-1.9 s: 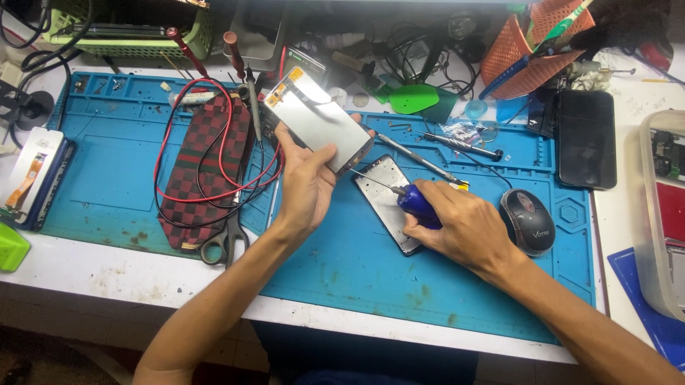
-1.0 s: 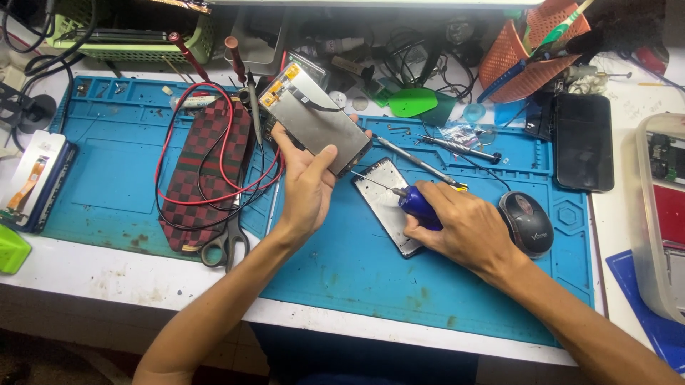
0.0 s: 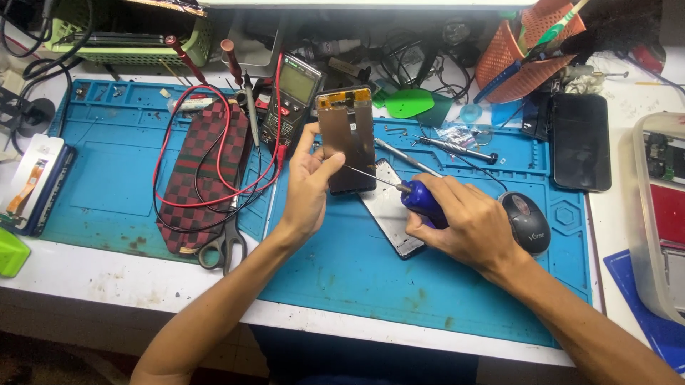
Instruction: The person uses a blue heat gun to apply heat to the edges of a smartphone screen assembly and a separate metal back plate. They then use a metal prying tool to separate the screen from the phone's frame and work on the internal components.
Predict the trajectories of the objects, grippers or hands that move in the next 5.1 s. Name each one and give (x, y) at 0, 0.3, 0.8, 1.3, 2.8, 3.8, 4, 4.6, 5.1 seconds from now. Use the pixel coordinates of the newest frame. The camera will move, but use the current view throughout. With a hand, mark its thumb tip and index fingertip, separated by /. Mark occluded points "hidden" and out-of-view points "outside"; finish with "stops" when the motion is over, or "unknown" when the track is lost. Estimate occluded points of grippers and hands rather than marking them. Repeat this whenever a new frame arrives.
silver-backed phone screen with orange flex cable: (347, 140) (354, 146) (358, 151) (387, 195) (353, 135) (313, 120) stops
blue handheld tool with thin metal tip: (424, 201) (430, 196) (431, 194) (451, 187) (430, 199) (430, 196) (428, 198) stops
left hand: (340, 154)/(333, 126) (350, 155)/(347, 127) (353, 160)/(352, 132) (381, 191)/(386, 148) (367, 161)/(363, 143) (333, 139)/(319, 116) stops
right hand: (406, 213)/(415, 181) (409, 206)/(421, 172) (410, 201)/(421, 170) (433, 194)/(423, 176) (412, 212)/(402, 189) (409, 205)/(420, 176) (409, 207)/(418, 178) stops

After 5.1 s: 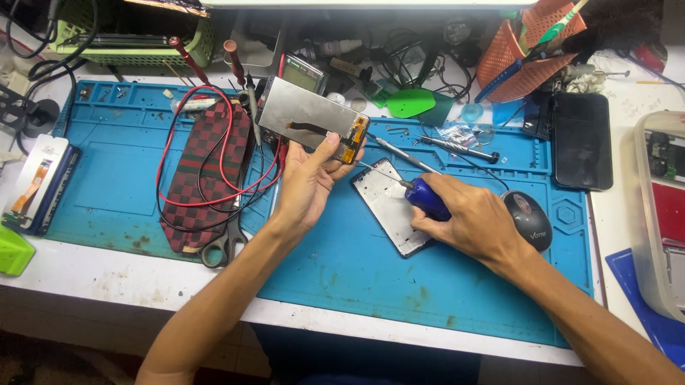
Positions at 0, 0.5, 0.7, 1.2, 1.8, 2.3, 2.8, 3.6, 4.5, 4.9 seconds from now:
silver-backed phone screen with orange flex cable: (312, 120) (309, 118) (312, 123) (313, 127) (309, 125) (308, 126) (313, 125) (323, 130) (355, 155) (352, 161)
blue handheld tool with thin metal tip: (427, 199) (429, 199) (438, 188) (436, 193) (428, 202) (426, 204) (427, 205) (432, 194) (431, 193) (428, 197)
left hand: (334, 140)/(317, 115) (333, 137)/(315, 114) (333, 142)/(313, 112) (328, 147)/(318, 122) (319, 151)/(317, 125) (322, 151)/(318, 127) (326, 152)/(322, 127) (334, 153)/(332, 135) (338, 165)/(325, 118) (356, 161)/(366, 156)
right hand: (409, 207)/(418, 179) (407, 205)/(419, 178) (419, 196)/(432, 171) (414, 201)/(425, 174) (408, 214)/(415, 182) (409, 215)/(416, 184) (408, 216)/(416, 186) (414, 203)/(425, 174) (411, 204)/(428, 173) (409, 208)/(422, 176)

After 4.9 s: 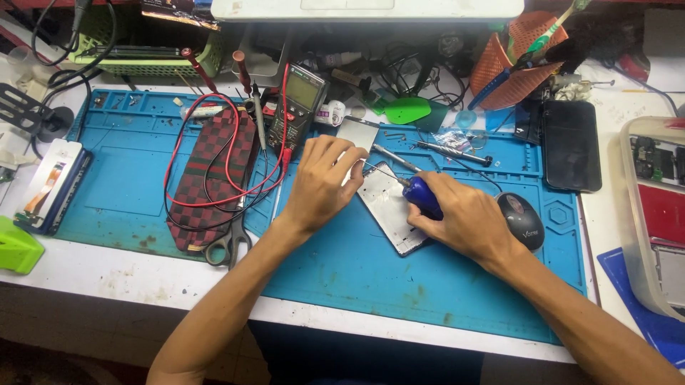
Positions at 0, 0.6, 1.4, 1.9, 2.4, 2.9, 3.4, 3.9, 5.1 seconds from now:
silver-backed phone screen with orange flex cable: (356, 139) (356, 139) (356, 139) (356, 139) (356, 139) (356, 139) (356, 139) (356, 139) (387, 154)
blue handheld tool with thin metal tip: (424, 197) (422, 198) (426, 201) (496, 161) (450, 201) (462, 203) (462, 182) (453, 207) (475, 225)
left hand: (355, 162)/(365, 157) (347, 171)/(349, 173) (341, 180)/(342, 178) (299, 144)/(296, 136) (370, 198)/(359, 196) (366, 204)/(357, 204) (323, 189)/(312, 196) (354, 161)/(345, 156) (390, 160)/(386, 100)
right hand: (406, 208)/(418, 177) (407, 210)/(416, 179) (414, 211)/(417, 181) (473, 179)/(485, 134) (433, 221)/(434, 180) (449, 226)/(446, 182) (438, 194)/(449, 164) (429, 195)/(454, 177) (405, 200)/(417, 171)

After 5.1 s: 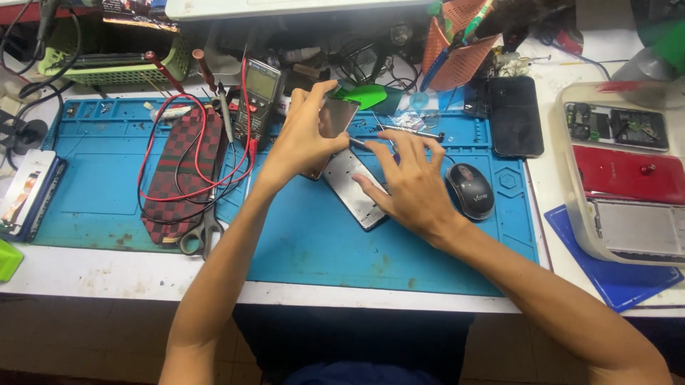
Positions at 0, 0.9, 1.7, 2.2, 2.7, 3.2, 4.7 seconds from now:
silver-backed phone screen with orange flex cable: (333, 128) (637, 126) (651, 131) (631, 125) (612, 126) stops
blue handheld tool with thin metal tip: (394, 158) (394, 158) (394, 158) (394, 158) (394, 158) (423, 194) (436, 165)
black-edged metal phone frame: (354, 190) (354, 190) (354, 190) (354, 190) (354, 190) (354, 190) (347, 173)
left hand: (345, 140)/(336, 85) (558, 110)/(543, 109) (592, 109)/(593, 108) (569, 114)/(578, 127) (576, 108)/(594, 98) (386, 123)/(391, 114) (351, 166)/(341, 146)
right hand: (361, 174)/(368, 146) (646, 113)/(626, 99) (661, 165)/(651, 110) (648, 147)/(659, 112) (648, 127)/(679, 95) (408, 159)/(412, 151) (416, 137)/(415, 133)

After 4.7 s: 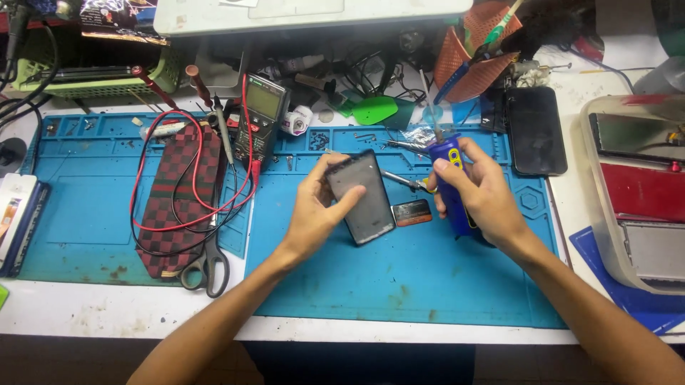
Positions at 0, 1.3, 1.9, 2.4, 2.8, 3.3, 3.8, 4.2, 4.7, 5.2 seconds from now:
blue handheld tool with thin metal tip: (454, 184) (433, 188) (414, 176) (395, 176) (392, 177) (389, 166) (189, 184) (27, 199) (16, 170) (49, 125)
black-edged metal phone frame: (361, 198) (331, 179) (333, 181) (331, 180) (332, 178) (322, 176) (83, 222) outside outside outside
left hand: (366, 190)/(354, 168) (310, 150)/(359, 175) (316, 153)/(361, 174) (314, 149)/(360, 171) (314, 147)/(361, 171) (301, 146)/(348, 164) (39, 205)/(118, 182) outside outside outside
right hand: (437, 160)/(433, 153) (411, 194)/(419, 182) (408, 193)/(412, 161) (404, 195)/(393, 164) (400, 197)/(391, 164) (378, 187)/(380, 154) (187, 206)/(181, 182) (54, 215)/(34, 197) (43, 188)/(6, 157) (74, 141)/(35, 103)

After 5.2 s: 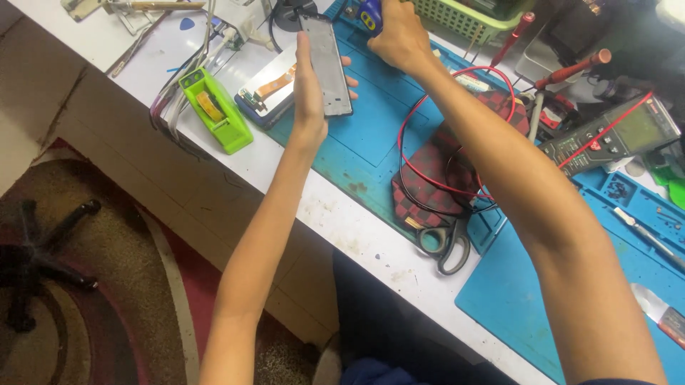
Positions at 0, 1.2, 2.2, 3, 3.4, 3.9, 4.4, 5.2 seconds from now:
blue handheld tool with thin metal tip: (370, 15) (427, 69) outside outside outside outside outside outside
black-edged metal phone frame: (324, 65) (354, 79) (646, 250) (667, 252) (676, 253) stops
left hand: (301, 37)/(339, 39) (335, 52)/(367, 55) (666, 213)/(673, 249) outside outside outside outside outside
right hand: (369, 40)/outside (402, 84)/(417, 72) outside outside outside outside outside outside

